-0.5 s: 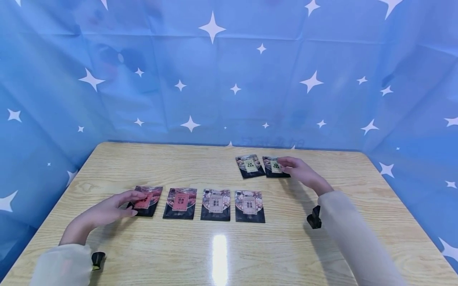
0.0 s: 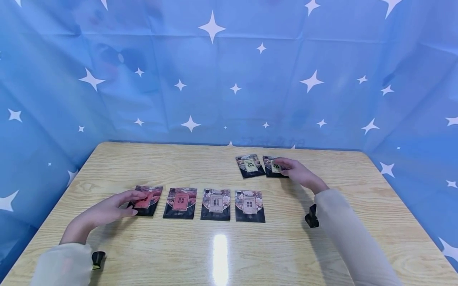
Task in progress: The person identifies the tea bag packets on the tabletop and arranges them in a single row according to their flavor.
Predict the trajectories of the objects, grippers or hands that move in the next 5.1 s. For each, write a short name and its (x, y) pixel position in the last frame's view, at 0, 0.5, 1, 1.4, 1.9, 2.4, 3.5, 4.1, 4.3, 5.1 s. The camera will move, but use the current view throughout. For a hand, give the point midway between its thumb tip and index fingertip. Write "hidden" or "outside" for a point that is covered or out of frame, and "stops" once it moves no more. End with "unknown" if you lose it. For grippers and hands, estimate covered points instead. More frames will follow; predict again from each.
black tea packet with green label: (276, 167) (276, 167) (276, 167) (280, 169) (279, 169) (280, 170) (290, 199) (282, 207) stops
right hand: (283, 166) (285, 165) (281, 164) (291, 170) (287, 167) (284, 167) (292, 196) (285, 204) (284, 204) (287, 197)

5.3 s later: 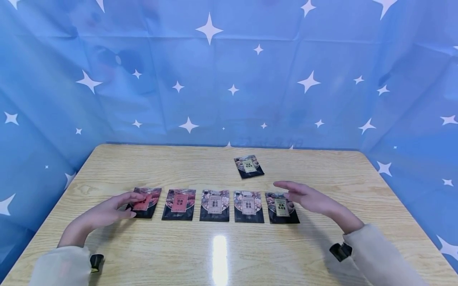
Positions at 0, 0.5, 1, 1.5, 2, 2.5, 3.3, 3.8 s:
black tea packet with green label: (248, 167) (248, 167) (248, 167) (248, 166) (258, 167) (279, 171) (309, 188) hidden
right hand: (285, 189) (272, 170) (258, 164) (251, 165) (261, 165) (282, 169) (313, 187) unknown

